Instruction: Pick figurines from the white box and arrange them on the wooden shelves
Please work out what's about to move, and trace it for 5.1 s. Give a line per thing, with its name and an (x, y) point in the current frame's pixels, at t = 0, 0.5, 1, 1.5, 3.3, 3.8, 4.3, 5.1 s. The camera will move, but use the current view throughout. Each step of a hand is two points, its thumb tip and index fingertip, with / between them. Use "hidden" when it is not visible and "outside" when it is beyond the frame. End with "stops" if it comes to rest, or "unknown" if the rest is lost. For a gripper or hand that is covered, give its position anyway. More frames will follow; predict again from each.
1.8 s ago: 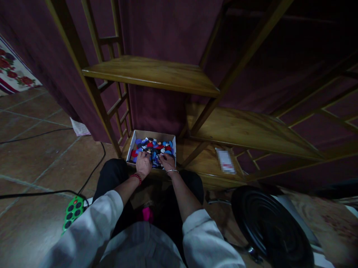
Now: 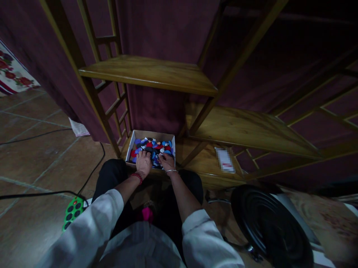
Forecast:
left hand: (149, 159)/(151, 155) (151, 158)/(157, 149) (150, 159)/(154, 151) (149, 158)/(153, 152) (151, 156)/(152, 152) (153, 156)/(154, 154) (154, 156)/(155, 154) (156, 155)/(155, 154)

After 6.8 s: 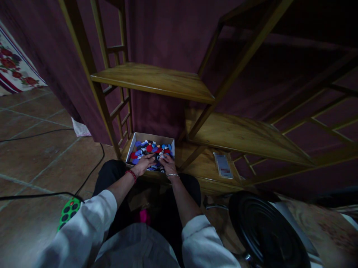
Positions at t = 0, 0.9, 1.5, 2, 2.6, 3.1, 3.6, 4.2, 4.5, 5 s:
right hand: (159, 158)/(161, 155) (160, 159)/(161, 155) (160, 159)/(161, 155) (160, 159)/(162, 155) (159, 159)/(161, 155) (157, 160)/(158, 156) stops

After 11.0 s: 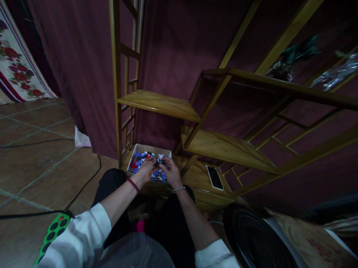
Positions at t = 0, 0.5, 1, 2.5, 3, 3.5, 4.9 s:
white-haired figurine in dark outfit: (159, 160) (161, 160) (165, 161) (169, 161) (169, 161) (166, 164) (171, 163)
left hand: (157, 160)/(158, 159) (159, 160)/(159, 160) (161, 161)/(161, 159) (166, 161)/(167, 160) (169, 162)/(167, 162) (167, 163)/(167, 163) (171, 166)/(172, 162)
right hand: (160, 165)/(162, 160) (163, 165)/(164, 160) (166, 163)/(164, 160) (172, 163)/(169, 160) (172, 164)/(169, 161) (169, 165)/(167, 162) (174, 165)/(171, 161)

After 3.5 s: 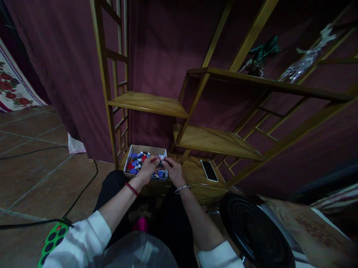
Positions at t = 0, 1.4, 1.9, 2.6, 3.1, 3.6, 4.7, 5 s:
white-haired figurine in dark outfit: (161, 160) (165, 159) (171, 158) (179, 161) (187, 160) (195, 159) (191, 158) (193, 157)
left hand: (161, 160)/(161, 159) (165, 162)/(166, 158) (170, 161)/(170, 158) (179, 162)/(179, 161) (188, 162)/(188, 161) (197, 161)/(196, 160) (192, 160)/(191, 156) (193, 160)/(192, 156)
right hand: (163, 161)/(161, 159) (168, 161)/(165, 158) (173, 160)/(171, 157) (182, 162)/(180, 159) (189, 162)/(187, 159) (196, 161)/(194, 157) (192, 159)/(191, 155) (194, 158)/(193, 155)

